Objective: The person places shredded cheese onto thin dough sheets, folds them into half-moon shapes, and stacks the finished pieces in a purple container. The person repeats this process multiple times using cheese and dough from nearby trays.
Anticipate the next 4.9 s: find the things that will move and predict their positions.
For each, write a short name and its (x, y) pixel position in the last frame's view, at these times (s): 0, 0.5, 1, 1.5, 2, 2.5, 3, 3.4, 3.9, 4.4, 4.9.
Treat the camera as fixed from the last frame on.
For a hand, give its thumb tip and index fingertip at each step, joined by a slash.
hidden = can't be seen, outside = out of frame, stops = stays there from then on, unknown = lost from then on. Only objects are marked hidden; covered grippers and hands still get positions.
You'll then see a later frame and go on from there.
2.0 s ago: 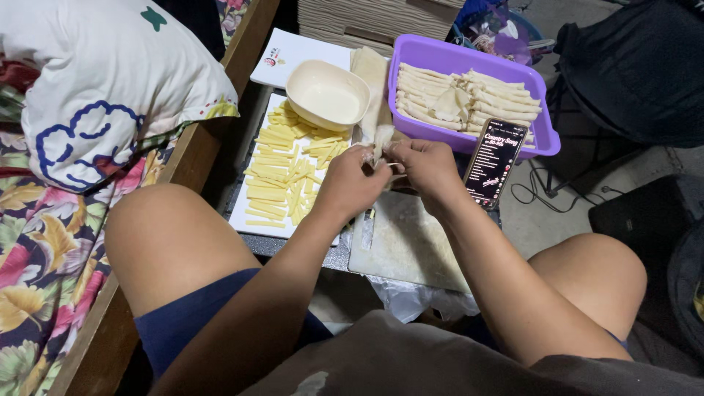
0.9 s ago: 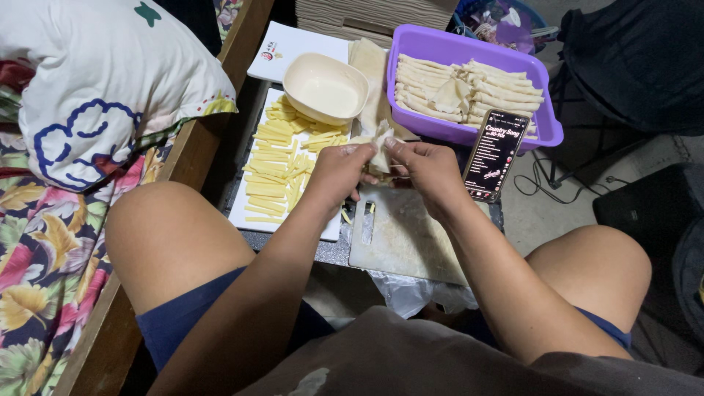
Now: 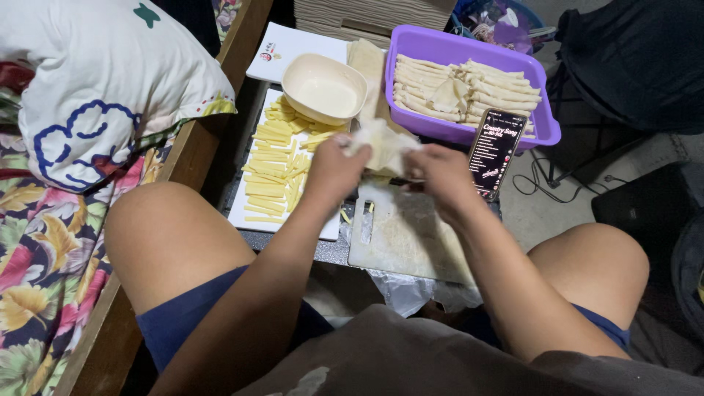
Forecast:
thin half-moon dough sheet: (389, 150) (523, 168) (432, 188) (431, 211) (423, 226) (420, 233) (415, 232) (418, 230) (417, 228) (479, 199) (448, 181)
spare thin dough sheet: (370, 141) (337, 112) (388, 154) stops
left hand: (368, 145)/(364, 143) (351, 107)/(338, 94) (449, 209)/(442, 191) (408, 188)/(416, 195) (394, 213)/(381, 212) (348, 191)/(341, 192) (375, 226)/(357, 225) (380, 214)/(362, 216) (381, 210)/(363, 212) (503, 170)/(499, 180) (433, 159)/(427, 172)
right hand: (408, 151)/(405, 158) (548, 169)/(539, 169) (471, 181)/(458, 183) (466, 211)/(453, 211) (461, 240)/(464, 228) (472, 237)/(483, 239) (463, 250)/(477, 248) (474, 235)/(485, 239) (476, 235)/(480, 238) (497, 213)/(449, 216) (489, 200)/(481, 201)

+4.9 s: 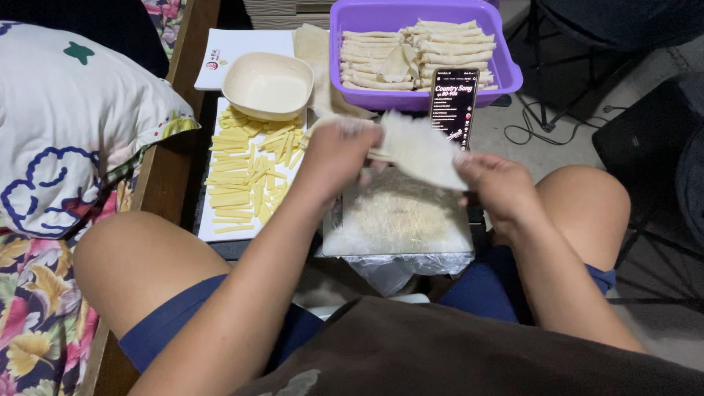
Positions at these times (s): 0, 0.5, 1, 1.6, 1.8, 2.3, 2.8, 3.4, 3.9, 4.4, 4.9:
thin half-moon dough sheet: (421, 152) (401, 210) (406, 215) stops
left hand: (380, 135)/(381, 150) (350, 208)/(343, 228) (294, 134)/(283, 138) (305, 111)/(302, 116) (293, 99)/(298, 111) (277, 84)/(309, 92) (406, 205)/(414, 190) (437, 218)/(445, 211) (436, 224)/(444, 208) (413, 198)/(419, 185) (405, 219)/(390, 186)
right hand: (458, 164)/(453, 167) (442, 210)/(455, 199) (399, 159)/(411, 163) (365, 153)/(368, 162) (366, 158)/(369, 164) (404, 161)/(400, 158) (472, 166)/(471, 167) (473, 161)/(468, 159) (469, 161)/(468, 160) stops

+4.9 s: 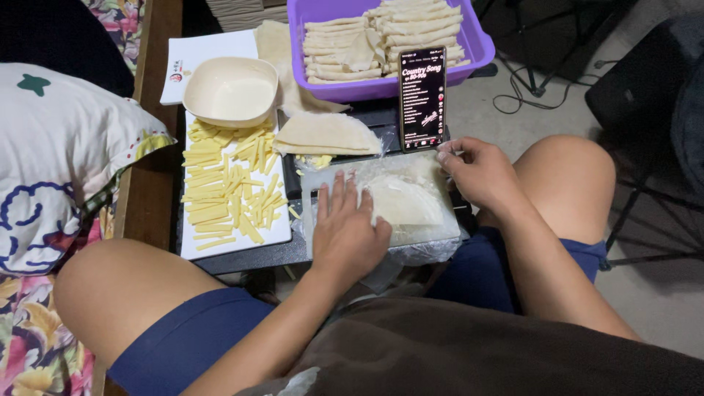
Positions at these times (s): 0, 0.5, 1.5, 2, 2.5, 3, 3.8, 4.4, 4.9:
left hand: (381, 221)/(364, 189) (379, 216)/(361, 187) (281, 151)/(267, 134) (279, 145)/(273, 125) (273, 138)/(265, 131) (308, 192)/(311, 171) (373, 225)/(363, 188) (370, 232)/(353, 194) (414, 218)/(400, 188)
right hand: (440, 156)/(440, 153) (441, 159)/(440, 155) (371, 176)/(379, 171) (318, 163)/(330, 172) (342, 169)/(350, 177) (399, 155)/(401, 163) (398, 152)/(401, 161) (446, 116)/(436, 129) (445, 122)/(434, 135)

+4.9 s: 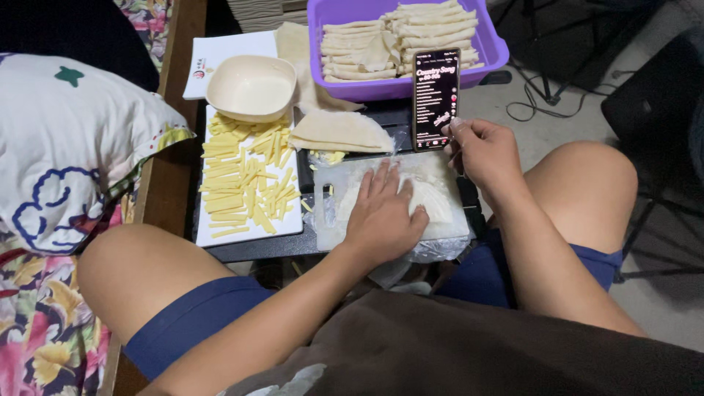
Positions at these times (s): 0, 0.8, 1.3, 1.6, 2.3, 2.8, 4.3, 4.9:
left hand: (423, 216)/(410, 186) (225, 181)/(225, 181) (217, 192)/(208, 187) (220, 167)/(213, 170) (225, 195)/(216, 188) (241, 162)/(239, 159) (229, 160)/(232, 160) (251, 163)/(255, 185)
right hand: (455, 122)/(444, 136) (357, 176)/(356, 176) (247, 184)/(252, 176) (226, 181)/(231, 167) (261, 159)/(286, 161) (279, 159)/(294, 165) (276, 156)/(282, 149) (267, 162)/(271, 169)

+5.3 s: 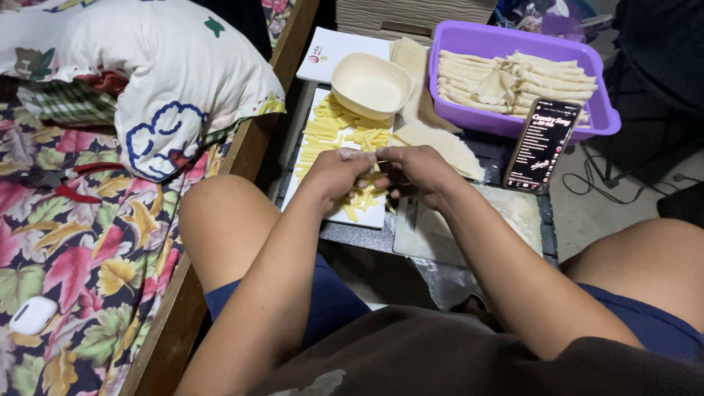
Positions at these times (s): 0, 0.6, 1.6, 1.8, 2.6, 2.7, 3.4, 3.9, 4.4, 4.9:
yellow cheese stick: (367, 167) (413, 185) (481, 211) (482, 220) (483, 225) (483, 224) (486, 224) (481, 225) (483, 225) (468, 221)
yellow cheese stick: (381, 157) (458, 200) (492, 217) (492, 223) (484, 232) (484, 232) (493, 236) (483, 231) (483, 230) (489, 233)
left hand: (374, 161)/(371, 169) (404, 194)/(404, 183) (461, 209)/(458, 202) (459, 220)/(456, 210) (458, 232)/(456, 220) (458, 231)/(455, 218) (459, 232)/(460, 218) (457, 233)/(456, 220) (460, 233)/(459, 221) (419, 199)/(408, 194)
right hand: (382, 153)/(377, 161) (466, 210)/(459, 217) (501, 220)/(506, 218) (500, 227)/(505, 220) (493, 237)/(496, 227) (492, 237)/(497, 227) (509, 215)/(509, 210) (491, 238)/(498, 226) (490, 237)/(497, 225) (507, 214)/(511, 209)

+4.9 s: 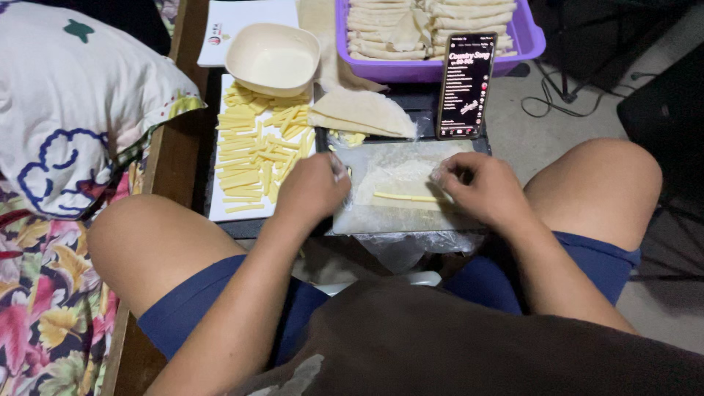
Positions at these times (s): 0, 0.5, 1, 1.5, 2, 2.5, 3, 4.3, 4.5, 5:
thin half-moon dough sheet: (403, 184) (388, 180) (389, 181) (393, 180) (398, 183) (401, 182) (407, 182) (442, 189) (443, 189) (430, 191)
left hand: (346, 179)/(338, 175) (363, 193)/(350, 194) (362, 187)/(355, 192) (363, 182)/(357, 180) (385, 203)/(377, 168) (373, 191)/(367, 163) (368, 184)/(370, 150) (435, 203)/(433, 194) (436, 204)/(433, 195) (420, 192)/(425, 179)
right hand: (437, 176)/(444, 169) (397, 201)/(398, 190) (400, 201)/(399, 192) (399, 202)/(396, 193) (404, 200)/(398, 191) (408, 203)/(400, 197) (410, 214)/(398, 206) (467, 201)/(477, 204) (465, 192)/(474, 190) (433, 214)/(437, 203)

